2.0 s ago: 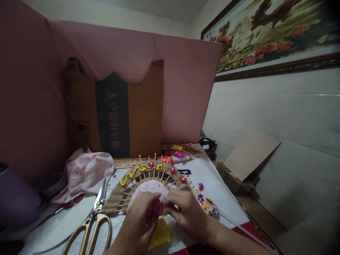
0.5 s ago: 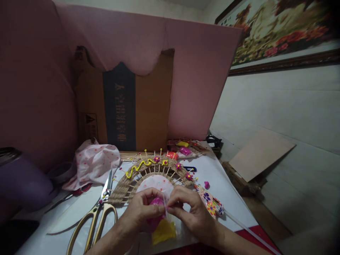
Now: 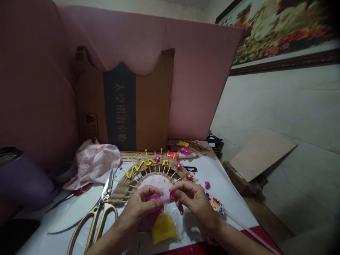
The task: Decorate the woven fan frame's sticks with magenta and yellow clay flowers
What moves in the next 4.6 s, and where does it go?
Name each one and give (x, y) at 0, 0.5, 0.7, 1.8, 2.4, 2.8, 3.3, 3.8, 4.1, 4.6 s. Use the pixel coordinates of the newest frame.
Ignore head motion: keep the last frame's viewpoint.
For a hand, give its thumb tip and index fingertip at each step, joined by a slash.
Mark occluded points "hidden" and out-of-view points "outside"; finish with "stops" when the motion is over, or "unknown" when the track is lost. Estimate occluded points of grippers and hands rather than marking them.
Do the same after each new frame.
plastic bag of magenta clay: (155, 209) (158, 209) (158, 210) (157, 213) (157, 213) (155, 209) (155, 207) (157, 208) (159, 214) (160, 217)
small lump of magenta clay: (172, 194) hidden hidden (170, 199) (172, 199) (174, 200) (175, 201) (177, 202) stops
left hand: (164, 201)/(161, 196) (164, 200)/(163, 198) (165, 200)/(164, 198) (165, 197)/(164, 200) (164, 197)/(163, 198) (159, 192)/(159, 195) (160, 192)/(159, 193) (161, 191)/(158, 196) (165, 197)/(159, 200) (165, 199)/(162, 203)
right hand: (174, 192)/(172, 195) (171, 204)/(169, 203) (171, 206)/(168, 205) (169, 203)/(170, 205) (173, 200)/(174, 203) (178, 192)/(171, 195) (168, 209)/(159, 204) (166, 204)/(169, 203) (169, 201)/(173, 208) (168, 202)/(171, 208)

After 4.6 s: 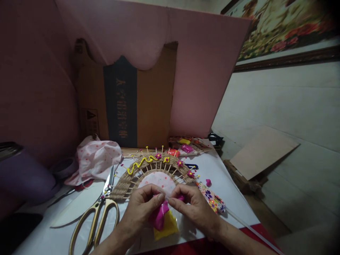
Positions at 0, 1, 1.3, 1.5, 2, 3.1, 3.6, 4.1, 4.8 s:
plastic bag of magenta clay: (161, 214) (162, 222) (161, 222) (162, 223) (135, 215) (121, 213) stops
small lump of magenta clay: (181, 198) (181, 201) (180, 201) (181, 201) (178, 188) (140, 182) (158, 193) (159, 194) (154, 190)
left hand: (166, 196)/(163, 199) (170, 201)/(167, 204) (171, 199)/(166, 205) (170, 199)/(166, 204) (149, 195)/(144, 199) (143, 175)/(143, 180) (159, 191)/(159, 189) (162, 195)/(161, 190) (157, 197)/(162, 194)
right hand: (169, 199)/(173, 205) (171, 203)/(175, 209) (170, 203)/(174, 208) (171, 202)/(176, 208) (174, 190)/(173, 185) (175, 199)/(171, 188) (173, 199)/(172, 204) (174, 189)/(175, 193) (184, 181)/(172, 182)

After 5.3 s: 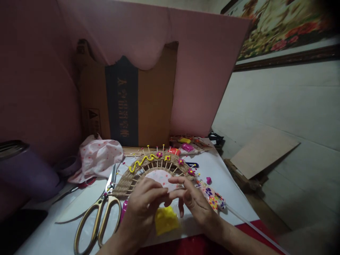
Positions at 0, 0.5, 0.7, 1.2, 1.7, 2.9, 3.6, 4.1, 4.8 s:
small lump of magenta clay: hidden hidden hidden (161, 190) (161, 191) hidden hidden hidden (171, 206)
left hand: (160, 193)/(168, 189) (159, 192)/(167, 191) (163, 194)/(170, 194) (161, 188)/(159, 186) (162, 190)/(164, 184) (162, 189)/(162, 200) (174, 206)/(168, 209) (175, 205)/(172, 212) (175, 207)/(173, 210)
right hand: (185, 187)/(169, 188) (193, 171)/(168, 173) (193, 176)/(170, 173) (176, 188)/(172, 182) (180, 193)/(176, 196) (178, 208)/(174, 207) (177, 214)/(173, 209) (177, 212)/(173, 212) (178, 209)/(173, 208)

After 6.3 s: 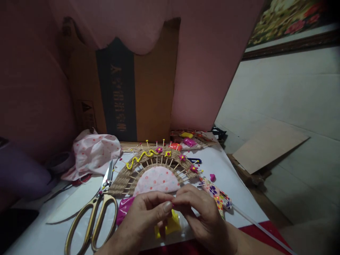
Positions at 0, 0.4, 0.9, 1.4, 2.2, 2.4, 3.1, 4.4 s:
small lump of magenta clay: (170, 204) (170, 203) (167, 201) (163, 199) (160, 192) (159, 191) (164, 196) (162, 196)
left hand: (173, 203)/(174, 204) (171, 199)/(168, 210) (166, 192)/(164, 205) (166, 194)/(167, 192) (162, 188)/(162, 195) (164, 192)/(164, 186) (164, 197)/(169, 190) (163, 195)/(166, 188)
right hand: (178, 207)/(172, 207) (175, 209)/(171, 205) (177, 195)/(176, 197) (177, 197)/(174, 195) (177, 193)/(174, 193) (177, 191)/(174, 192) (178, 194)/(179, 195) (180, 190)/(180, 197)

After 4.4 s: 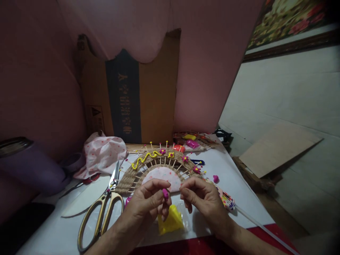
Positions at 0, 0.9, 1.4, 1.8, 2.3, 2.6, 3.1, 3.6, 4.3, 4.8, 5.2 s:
left hand: (166, 192)/(169, 186) (163, 185)/(165, 185) (142, 141)/(145, 144) (147, 141)/(148, 143) (143, 141)/(146, 144) stops
right hand: (182, 188)/(182, 195) (182, 179)/(179, 181) (163, 152)/(166, 152) (159, 153)/(155, 153) (160, 151)/(157, 153) (160, 150)/(155, 150) (160, 151)/(155, 152) (158, 153)/(153, 156) (163, 157)/(155, 156) (164, 156)/(155, 155) (162, 154)/(155, 155)

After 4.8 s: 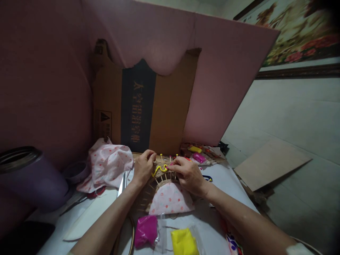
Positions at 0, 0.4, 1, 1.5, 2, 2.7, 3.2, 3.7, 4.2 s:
left hand: (155, 154)/(156, 157) (155, 154)/(156, 157) (155, 154)/(157, 157) (156, 152)/(158, 158) (168, 150)/(168, 147) (181, 161)/(176, 160) (172, 155)/(171, 149) (188, 162)/(182, 169) (188, 161)/(179, 170)
right hand: (177, 171)/(167, 169) (174, 169)/(167, 169) (171, 167)/(167, 166) (175, 172)/(168, 172) (181, 161)/(175, 157) (182, 164)/(179, 165) (183, 162)/(183, 165) (186, 164)/(186, 167) (187, 166)/(187, 169)

